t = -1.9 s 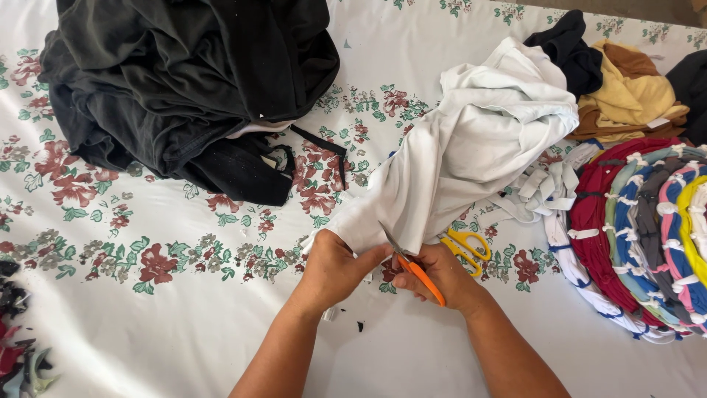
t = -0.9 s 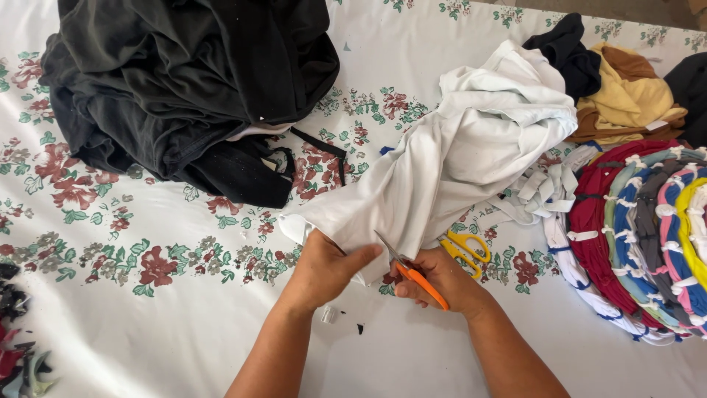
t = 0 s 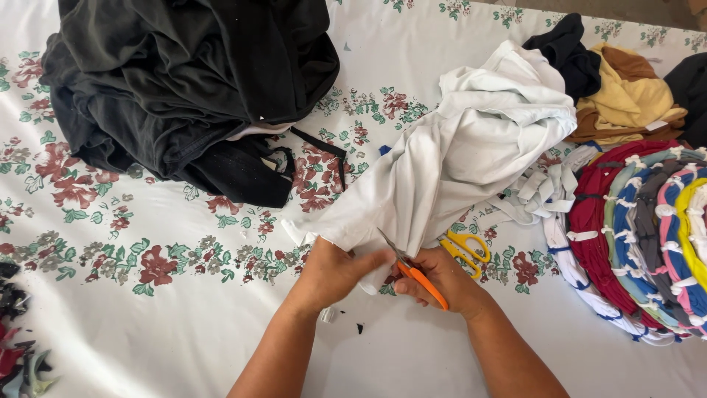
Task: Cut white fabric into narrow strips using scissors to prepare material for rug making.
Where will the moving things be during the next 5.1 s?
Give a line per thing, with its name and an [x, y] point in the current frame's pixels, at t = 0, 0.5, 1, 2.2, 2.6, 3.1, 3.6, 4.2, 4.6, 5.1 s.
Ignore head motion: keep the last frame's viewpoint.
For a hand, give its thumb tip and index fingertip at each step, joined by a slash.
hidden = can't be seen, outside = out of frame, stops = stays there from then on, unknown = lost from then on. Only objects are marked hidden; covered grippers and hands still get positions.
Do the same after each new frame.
long white fabric strip: hidden hidden hidden hidden hidden hidden hidden [338, 233] [349, 241] [349, 242]
left hand: [388, 256]/[381, 218] [389, 265]/[387, 222] [388, 259]/[386, 222] [392, 263]/[390, 219] [381, 250]/[383, 228] [384, 263]/[383, 226] [378, 247]/[372, 218] [388, 265]/[382, 233] [392, 277]/[388, 232] [391, 279]/[387, 230]

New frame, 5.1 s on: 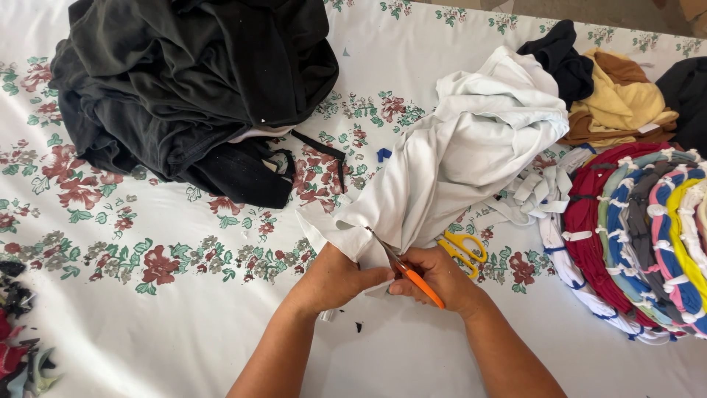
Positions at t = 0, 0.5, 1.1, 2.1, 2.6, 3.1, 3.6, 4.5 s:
orange-handled scissors: [407, 271] [412, 263] [431, 246] [458, 236] [460, 231] [464, 233] [453, 241] [446, 235]
long white fabric strip: [348, 241] [358, 228] [354, 224] [413, 253] [419, 235] [412, 239] [402, 258] [397, 261]
left hand: [390, 277]/[386, 229] [387, 246]/[388, 235] [372, 237]/[370, 231] [387, 261]/[400, 230] [411, 253]/[418, 220] [404, 239]/[410, 226] [398, 246]/[400, 234] [400, 255]/[394, 246]
right hand: [392, 293]/[397, 281] [394, 281]/[396, 268] [404, 249]/[409, 234] [429, 249]/[421, 233] [433, 229]/[425, 213] [431, 234]/[442, 212] [416, 246]/[430, 224] [415, 245]/[422, 226]

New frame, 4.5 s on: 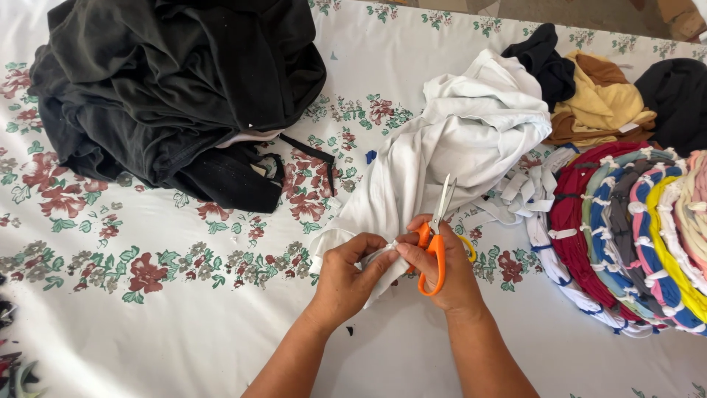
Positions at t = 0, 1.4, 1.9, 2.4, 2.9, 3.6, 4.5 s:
orange-handled scissors: [435, 237] [449, 233] [423, 241] [425, 244] [428, 243] [410, 269] [406, 271]
long white fabric strip: [387, 263] [391, 264] [379, 263] [372, 260] [372, 257] [362, 254] [361, 256]
left hand: [390, 257]/[383, 248] [387, 261]/[380, 267] [392, 274]/[388, 245] [380, 259]/[374, 248] [386, 254]/[380, 250] [360, 239]/[355, 235] [362, 243]/[360, 243]
right hand: [405, 247]/[412, 228] [412, 245]/[428, 222] [391, 258]/[399, 230] [394, 258]/[401, 231] [400, 251]/[407, 228] [383, 288]/[378, 239] [383, 298]/[386, 247]

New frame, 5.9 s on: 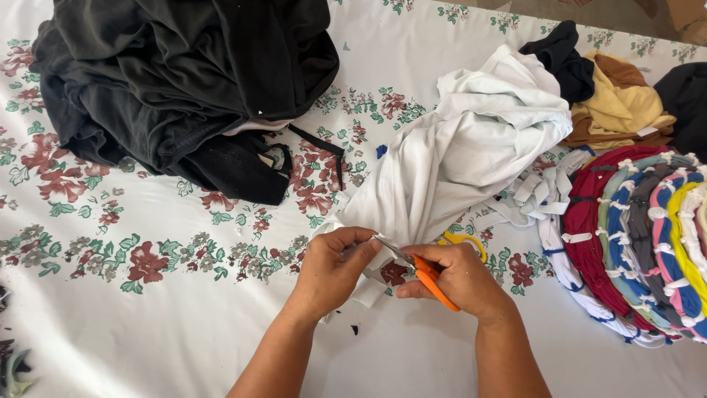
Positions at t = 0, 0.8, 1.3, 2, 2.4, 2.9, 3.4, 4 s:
orange-handled scissors: [420, 272] [418, 274] [434, 250] [438, 261] [487, 218] [488, 199] [500, 205] [461, 226]
long white fabric strip: [372, 262] [374, 266] [380, 261] [341, 207] [420, 208] [368, 184] [343, 216] [320, 221]
left hand: [376, 245]/[377, 242] [378, 254]/[375, 251] [385, 246]/[383, 238] [237, 77]/[256, 81] [376, 203]/[361, 150] [277, 160]/[280, 158] [430, 237]/[444, 211] [419, 211]/[418, 212]
right hand: [400, 297]/[402, 253] [396, 299]/[399, 259] [407, 263]/[409, 226] [413, 274]/[410, 242] [463, 220]/[469, 192] [460, 211]/[464, 189] [466, 227]/[461, 198] [427, 227]/[450, 193]

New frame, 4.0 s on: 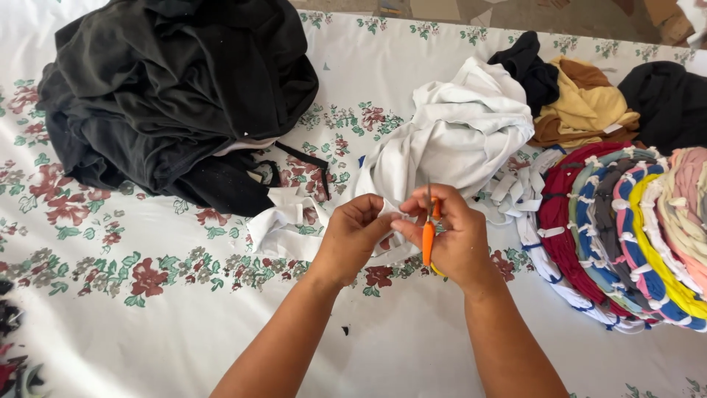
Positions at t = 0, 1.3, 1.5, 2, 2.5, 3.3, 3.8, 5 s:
white fabric garment: [442, 142] [442, 142] [442, 142] [442, 142] [442, 142] [442, 142] [442, 142] [408, 170]
orange-handled scissors: [429, 224] [417, 267] [417, 266] [420, 267] [419, 263] [422, 245] [517, 194] [484, 203]
long white fabric strip: [298, 229] [291, 231] [289, 232] [287, 233] [286, 232] [291, 237] [383, 227] hidden
left hand: [392, 214]/[392, 215] [384, 224]/[389, 224] [389, 228]/[390, 229] [388, 228]/[388, 229] [391, 233]/[392, 240] [390, 234]/[392, 228] [385, 241]/[385, 217] [283, 172]/[282, 157]
right hand: [398, 227]/[416, 195] [395, 286]/[392, 246] [395, 283]/[394, 253] [397, 278]/[397, 257] [396, 276]/[401, 257] [399, 255]/[401, 231] [483, 184]/[487, 177] [469, 205]/[497, 184]

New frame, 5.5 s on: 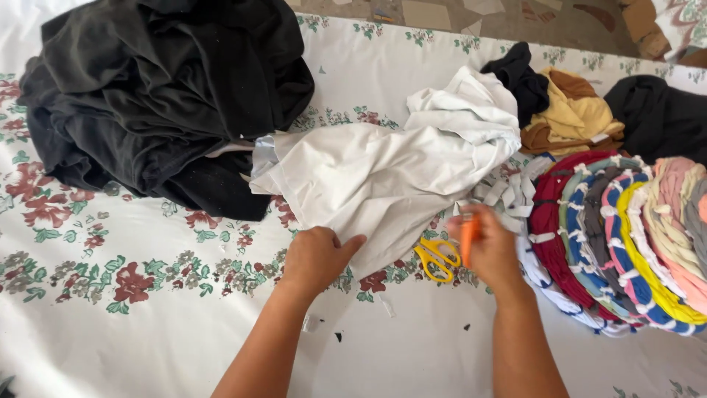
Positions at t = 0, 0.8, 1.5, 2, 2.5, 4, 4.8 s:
white fabric garment: [398, 171] [390, 163] [391, 168] [391, 168] [380, 172] [392, 156] [390, 160]
orange-handled scissors: [467, 230] [422, 239] [397, 247] [369, 249] [378, 248] [398, 258] [391, 267]
left hand: [361, 240]/[333, 254] [331, 194]/[304, 167] [339, 246]/[309, 212] [346, 261]/[320, 200] [350, 258]/[348, 251] [374, 221]/[372, 210] [371, 231]/[370, 215]
right hand: [457, 221]/[470, 202] [404, 249]/[419, 216] [381, 257]/[394, 232] [360, 255]/[369, 230] [365, 260]/[372, 228] [380, 268]/[378, 250] [371, 272]/[376, 272]

